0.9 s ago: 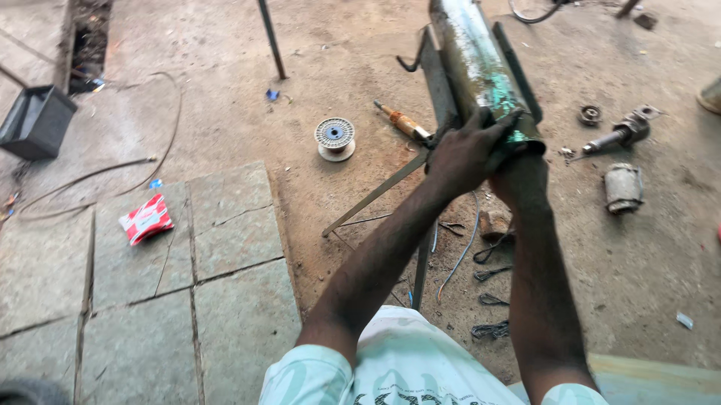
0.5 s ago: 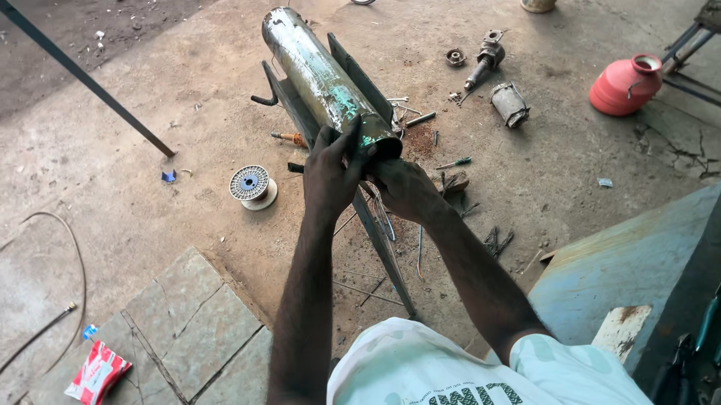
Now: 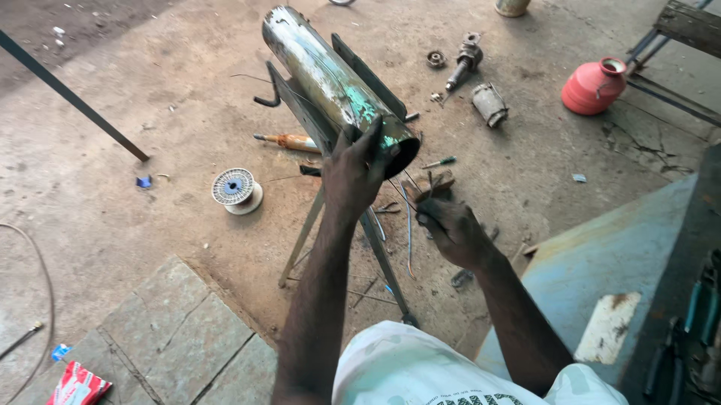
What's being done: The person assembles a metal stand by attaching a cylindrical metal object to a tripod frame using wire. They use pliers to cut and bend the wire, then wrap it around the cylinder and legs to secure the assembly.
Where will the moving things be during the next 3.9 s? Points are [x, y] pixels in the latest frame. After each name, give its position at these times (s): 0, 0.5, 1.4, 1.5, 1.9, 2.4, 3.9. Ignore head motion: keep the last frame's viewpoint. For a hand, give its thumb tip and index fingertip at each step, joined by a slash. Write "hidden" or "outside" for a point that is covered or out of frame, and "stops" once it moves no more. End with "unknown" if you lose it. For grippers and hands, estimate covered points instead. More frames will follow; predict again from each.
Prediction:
thin bent wire strand: [403, 191] [449, 219] [615, 133] [548, 177] [303, 209] [315, 229] [193, 223]
thin wire strand: [282, 90] [288, 177] [213, 157] [217, 183] [244, 224] [294, 218] [174, 193]
left hand: [397, 149]/[377, 114] [399, 150]/[382, 120] [257, 202]/[252, 175] [242, 218]/[238, 191] [246, 246]/[249, 232] [296, 243]/[294, 225] [235, 155]/[235, 143]
right hand: [421, 214]/[419, 211] [466, 251]/[463, 246] [667, 270]/[648, 266] [590, 251]/[578, 241] [323, 246]/[313, 234] [326, 254]/[326, 236] [380, 133]/[389, 127]

